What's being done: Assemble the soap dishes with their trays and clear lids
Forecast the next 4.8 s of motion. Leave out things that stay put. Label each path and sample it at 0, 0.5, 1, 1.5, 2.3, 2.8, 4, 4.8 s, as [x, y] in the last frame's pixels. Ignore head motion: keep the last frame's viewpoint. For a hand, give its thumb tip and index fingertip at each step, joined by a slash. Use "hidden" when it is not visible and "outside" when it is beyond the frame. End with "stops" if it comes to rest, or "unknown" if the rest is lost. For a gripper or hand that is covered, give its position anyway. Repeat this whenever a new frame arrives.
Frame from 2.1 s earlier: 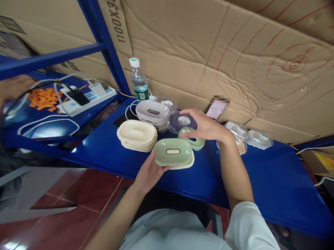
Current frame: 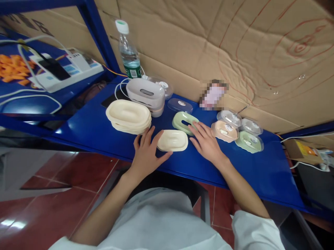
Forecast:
green slotted soap tray: [185, 123] [176, 134] [170, 136] [172, 141] [170, 138] [168, 138] [168, 137] [242, 149]
clear lid with sticker: [180, 106] [180, 106] [180, 106] [187, 119] [187, 120] [170, 132] [168, 134] [245, 147]
left hand: [172, 152]/[165, 134] [165, 148]/[156, 131] [158, 134]/[162, 131] [160, 135]/[165, 134] [158, 134]/[159, 132] [155, 131]/[159, 130] [158, 136]/[157, 130] [136, 139]/[153, 135]
right hand: [190, 140]/[186, 128] [188, 143]/[183, 140] [188, 131]/[181, 126] [192, 128]/[190, 122] [191, 130]/[192, 121] [184, 145]/[180, 131] [178, 149]/[175, 136] unknown

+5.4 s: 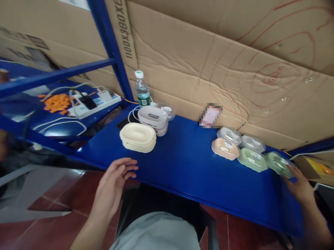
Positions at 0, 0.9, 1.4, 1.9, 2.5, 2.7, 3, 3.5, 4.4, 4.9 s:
green slotted soap tray: [279, 165] [275, 159] stops
clear lid with sticker: [281, 163] [276, 157] stops
cream soap dish base: [138, 134] [137, 138] [172, 159] [172, 158] [169, 154] [169, 153] [169, 154] [169, 152] hidden hidden
grey slotted soap tray: [153, 115] [153, 113] [176, 148] [175, 151] [169, 152] [169, 152] [168, 153] [169, 151] [171, 153] [175, 157]
clear lid with sticker: hidden hidden [166, 111] [166, 111] [166, 111] [166, 111] [164, 110] [181, 133] [172, 151] [176, 154]
left hand: [128, 163]/[130, 160] [131, 152]/[128, 147] [170, 163]/[166, 154] [165, 154]/[160, 141] [159, 150]/[162, 147] [159, 149]/[162, 146] [157, 150]/[163, 147] [157, 148]/[160, 146] [161, 150]/[163, 147] [161, 151]/[167, 149]
right hand: [281, 168]/[285, 168] [161, 125]/[159, 119] [187, 162]/[183, 153] [185, 166]/[176, 157] [185, 165]/[172, 159] [183, 136]/[176, 128] [167, 118]/[169, 106] [190, 144]/[188, 130] [183, 165]/[182, 150] [182, 168]/[184, 151]

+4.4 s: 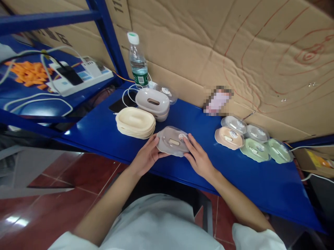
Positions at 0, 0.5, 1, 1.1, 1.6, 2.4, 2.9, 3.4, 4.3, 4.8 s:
grey slotted soap tray: [173, 142] [176, 146] [175, 148] [175, 148] [233, 129] [240, 122] stops
clear lid with sticker: [174, 140] [177, 143] [176, 147] [176, 147] [235, 127] [241, 120] stops
cream soap dish base: [135, 120] [135, 120] [135, 120] [135, 120] [135, 120] [135, 120] [136, 121] [144, 129] [164, 136] [165, 139]
grey slotted soap tray: [152, 101] [152, 101] [152, 101] [152, 101] [152, 101] [152, 101] [153, 101] [183, 106] [170, 142] [171, 146]
left hand: [161, 138]/[164, 135] [161, 138]/[168, 136] [170, 145]/[169, 138] [172, 148]/[171, 140] [171, 146]/[174, 142] [46, 137]/[69, 128] [121, 116]/[114, 112] [131, 132]/[123, 119] [158, 139]/[164, 133] [159, 153]/[160, 137]
right hand: [185, 155]/[186, 138] [184, 157]/[188, 140] [180, 161]/[174, 148] [180, 161]/[173, 150] [227, 136]/[239, 121] [260, 129]/[264, 117] [166, 120]/[162, 110] [187, 122]/[185, 115] [179, 154]/[173, 151] [186, 155]/[168, 153]

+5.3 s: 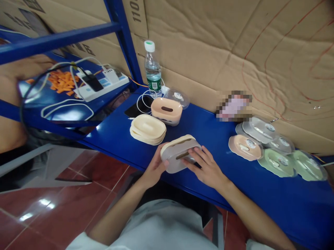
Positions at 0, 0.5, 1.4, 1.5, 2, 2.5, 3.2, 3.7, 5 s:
cream soap dish base: [176, 145] [178, 153] [180, 152] [180, 151] [180, 151] [180, 150] [181, 153] [180, 154] hidden
clear lid with sticker: [177, 99] [177, 99] [177, 99] [177, 99] [177, 99] [177, 99] [177, 99] [185, 96] [185, 155]
left hand: [164, 160]/[169, 144] [160, 145]/[170, 139] [164, 150]/[172, 141] [165, 150]/[172, 140] [166, 148]/[173, 141] [167, 148]/[173, 141] [165, 149]/[175, 143] [164, 149]/[176, 143] [168, 146]/[178, 143]
right hand: [193, 164]/[181, 161] [194, 165]/[184, 162] [192, 165]/[181, 161] [191, 165]/[181, 161] [190, 165]/[181, 160] [190, 164]/[181, 159] [189, 113]/[186, 100] [187, 102]/[189, 91] [196, 171]/[194, 162]

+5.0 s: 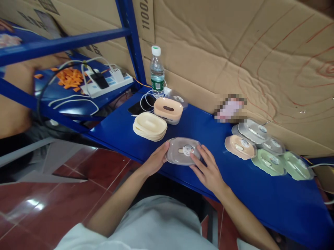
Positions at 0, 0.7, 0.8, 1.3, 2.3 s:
right hand: [193, 166]/[192, 156] [198, 166]/[186, 161] [198, 166]/[185, 162] [192, 166]/[188, 159] [192, 168]/[196, 151]

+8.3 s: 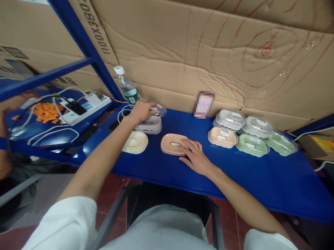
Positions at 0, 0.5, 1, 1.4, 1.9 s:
right hand: [181, 157]/[177, 146] [182, 156]/[180, 139] [183, 156]/[177, 143] [184, 154]/[179, 143] [182, 157]/[181, 141]

